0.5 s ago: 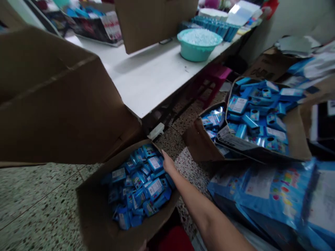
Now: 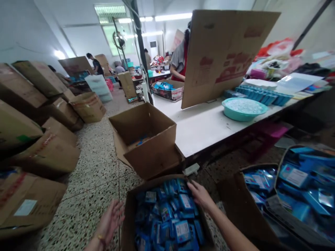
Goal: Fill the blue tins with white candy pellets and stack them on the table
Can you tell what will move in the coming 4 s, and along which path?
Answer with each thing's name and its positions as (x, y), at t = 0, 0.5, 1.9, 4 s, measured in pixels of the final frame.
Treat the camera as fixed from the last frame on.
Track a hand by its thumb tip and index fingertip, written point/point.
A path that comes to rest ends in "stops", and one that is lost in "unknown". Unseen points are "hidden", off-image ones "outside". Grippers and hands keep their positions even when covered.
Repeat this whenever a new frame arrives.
deep cardboard box of blue tins: (152, 219) (144, 218) (144, 218) hidden
large flapped cardboard box with small caps: (147, 139) (141, 140) (143, 148) hidden
left hand: (116, 201)/(120, 200) (109, 188)/(114, 189) (118, 161)/(123, 154) (202, 135)/(194, 133)

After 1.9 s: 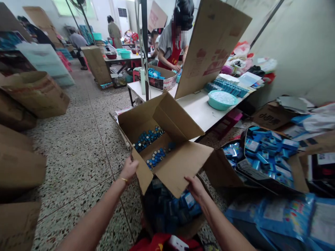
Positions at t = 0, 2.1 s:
left hand: (140, 160)/(139, 152) (197, 124)/(188, 123)

